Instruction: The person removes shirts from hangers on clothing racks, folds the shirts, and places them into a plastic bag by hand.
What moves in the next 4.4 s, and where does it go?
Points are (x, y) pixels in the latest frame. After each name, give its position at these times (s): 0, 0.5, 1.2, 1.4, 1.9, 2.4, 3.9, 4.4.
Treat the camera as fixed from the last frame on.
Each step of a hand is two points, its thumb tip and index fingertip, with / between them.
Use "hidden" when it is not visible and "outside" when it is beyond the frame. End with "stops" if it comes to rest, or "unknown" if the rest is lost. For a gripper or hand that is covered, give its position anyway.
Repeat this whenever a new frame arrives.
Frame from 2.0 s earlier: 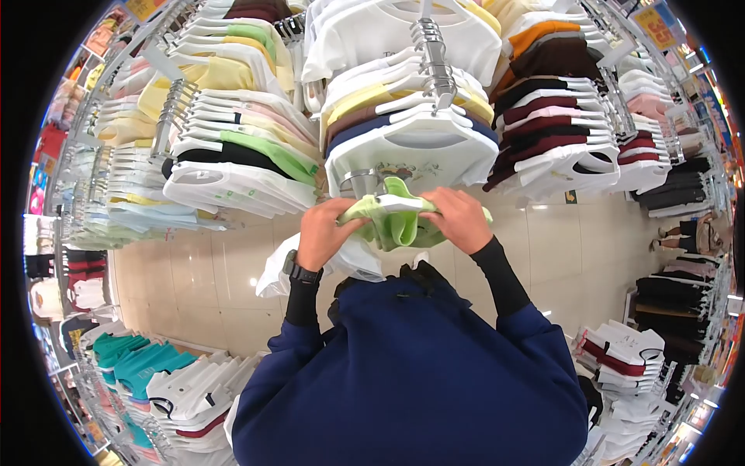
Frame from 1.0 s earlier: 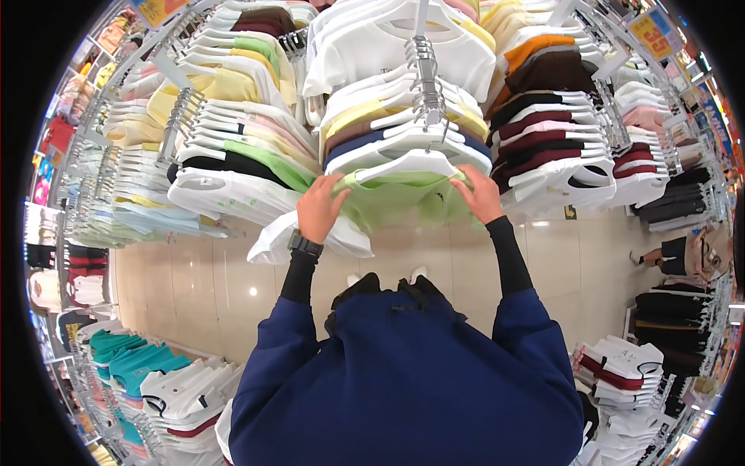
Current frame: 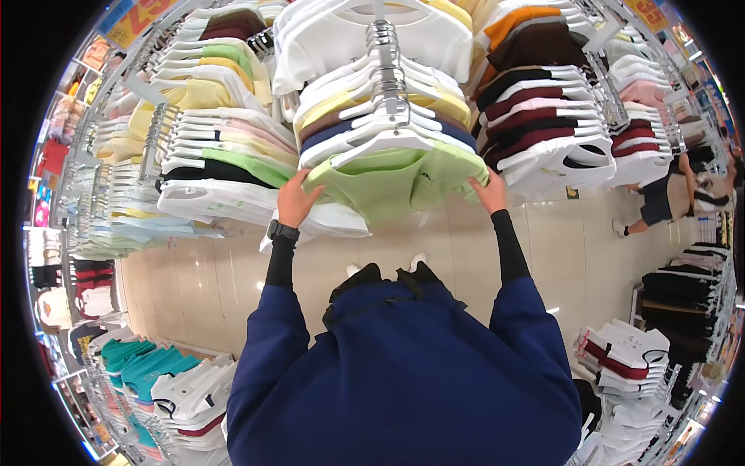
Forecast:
translucent white plastic bag: (324, 221) (318, 236) (332, 246) (319, 266) (245, 307) (216, 309) (119, 271) (118, 269)
left hand: (322, 186)/(313, 174) (305, 197)/(298, 195) (293, 226)/(284, 219) (288, 253)/(280, 226) (218, 296)/(217, 286) (191, 307)/(191, 299) (107, 242)/(104, 240) (112, 236)/(112, 231)
right hand: (470, 176)/(478, 170) (507, 184)/(506, 179) (410, 208)/(403, 204) (336, 268)/(327, 256) (247, 283)/(249, 282) (210, 302)/(215, 300) (107, 230)/(103, 225) (110, 226)/(110, 219)

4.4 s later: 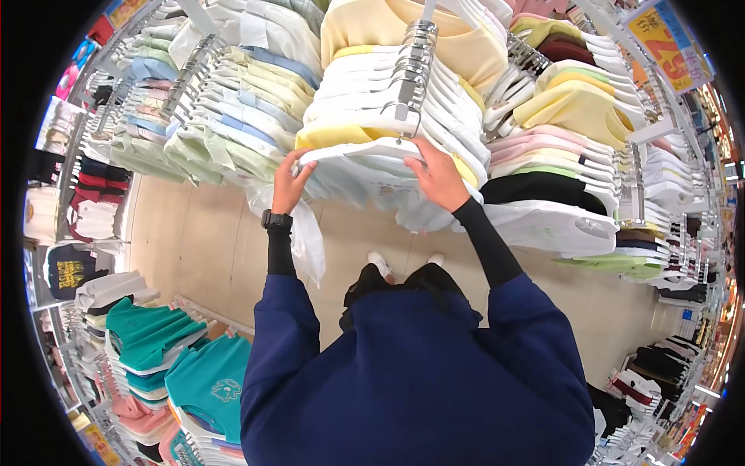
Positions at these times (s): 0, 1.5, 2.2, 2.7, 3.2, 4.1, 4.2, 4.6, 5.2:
translucent white plastic bag: (303, 236) (319, 295) (282, 263) (295, 263) (294, 265) (269, 255) (272, 258) (263, 298) (230, 286)
light blue printed T-shirt: (370, 181) (376, 208) (371, 193) (375, 194) (376, 204) (338, 246) (346, 242) (353, 236) (343, 219)
white plastic hanger: (384, 147) (395, 158) (392, 154) (395, 152) (384, 141) (402, 131) stops
left hand: (314, 163)/(309, 151) (292, 214)/(296, 209) (260, 202)/(264, 202) (276, 198)/(284, 202) (303, 217)/(307, 218) (315, 249)/(318, 246) (319, 254)/(322, 251) (283, 259)/(288, 255) (210, 220)/(214, 222)
right hand: (409, 161)/(409, 145) (483, 204)/(492, 186) (391, 167)/(407, 146) (392, 164)/(408, 145) (390, 166)/(402, 150) (410, 213)/(414, 201) (415, 205)/(423, 187) (385, 246)/(393, 217) (433, 223)/(431, 224)

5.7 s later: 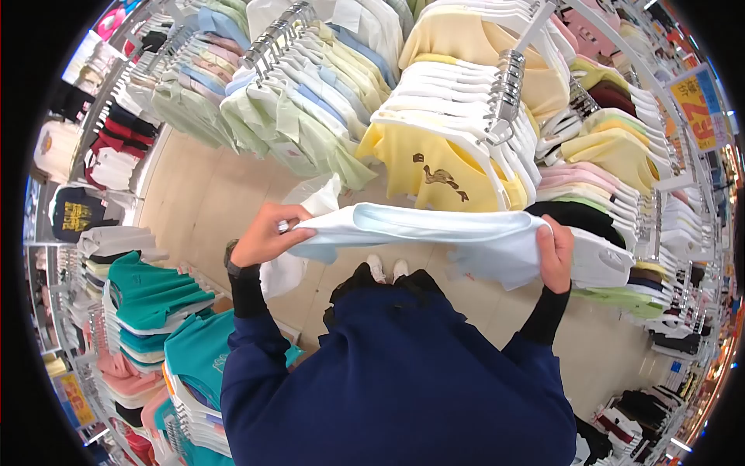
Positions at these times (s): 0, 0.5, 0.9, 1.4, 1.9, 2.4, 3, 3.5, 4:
translucent white plastic bag: (293, 242) (266, 294) (209, 211) (151, 220) (132, 192) (124, 164) (99, 175) (92, 173) (101, 136)
light blue printed T-shirt: (425, 233) (354, 223) (247, 223) (176, 204) (148, 181) (131, 169) (102, 165) (97, 148) (98, 127)
left hand: (313, 235)/(306, 233) (233, 212)/(243, 221) (221, 224)/(227, 215) (172, 226)/(170, 218) (147, 190)/(145, 184) (125, 175)/(127, 169) (104, 173)/(104, 170) (98, 159)/(99, 158) (103, 138)/(104, 134)
right hand: (539, 225)/(536, 238) (471, 161)/(449, 169) (265, 206)/(263, 206) (181, 212)/(181, 213) (150, 185)/(153, 172) (134, 166)/(136, 158) (96, 158)/(99, 154) (92, 139)/(95, 136) (90, 124)/(92, 122)

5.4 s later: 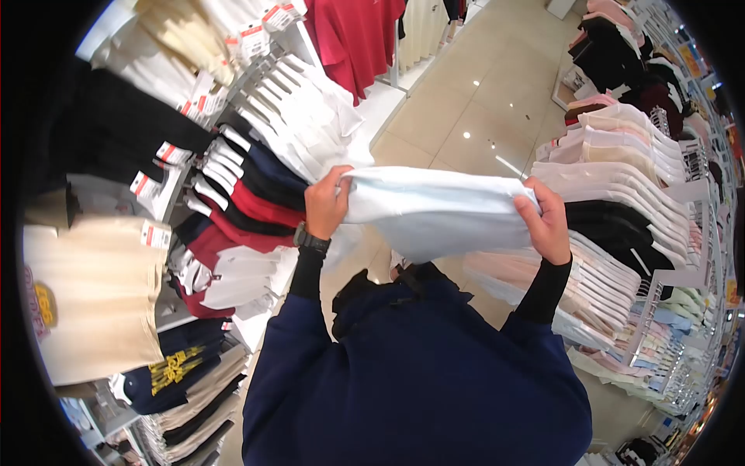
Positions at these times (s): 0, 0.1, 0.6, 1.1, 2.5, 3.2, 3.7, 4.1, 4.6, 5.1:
translucent white plastic bag: (347, 233) (357, 196) (406, 53) (433, 52) outside (527, 6) (603, 48) (613, 72) (634, 64) (650, 77)
light blue printed T-shirt: (433, 212) (442, 183) (483, 104) (497, 53) (535, 3) (585, 9) (587, 30) (599, 54) (626, 70) (638, 83)
left hand: (349, 177)/(350, 170) (362, 158)/(358, 152) (425, 70)/(418, 67) (464, 69)/(464, 67) outside (550, 13)/(556, 21) (589, 27)/(593, 35) (601, 48)/(602, 57) (626, 62)/(631, 68) (646, 76)/(651, 83)
right hand: (516, 195)/(519, 201) (529, 172)/(528, 178) (535, 115)/(533, 116) (524, 19)/(515, 23) (538, 11)/(543, 20) (584, 10)/(581, 12) (591, 32)/(595, 43) (608, 60)/(603, 64) (630, 82)/(626, 81) (638, 96)/(635, 100)

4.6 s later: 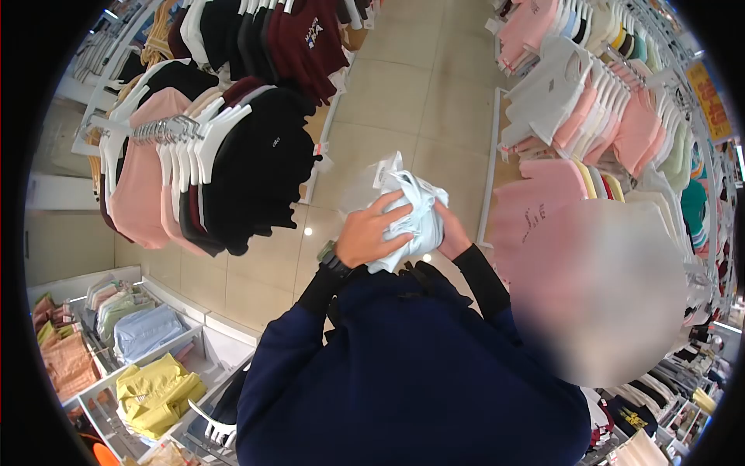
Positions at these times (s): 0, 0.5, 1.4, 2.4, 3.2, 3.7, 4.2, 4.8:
translucent white plastic bag: (370, 186) (354, 104) (439, 49) outside outside (495, 2) outside outside
light blue printed T-shirt: (410, 219) (410, 163) (452, 108) (458, 60) outside outside outside outside
left hand: (408, 236)/(409, 210) (383, 135)/(403, 120) (419, 24)/(417, 18) outside outside outside outside outside
right hand: (431, 198)/(414, 197) (440, 162)/(430, 158) (484, 106)/(481, 102) (484, 58)/(489, 60) outside outside outside outside

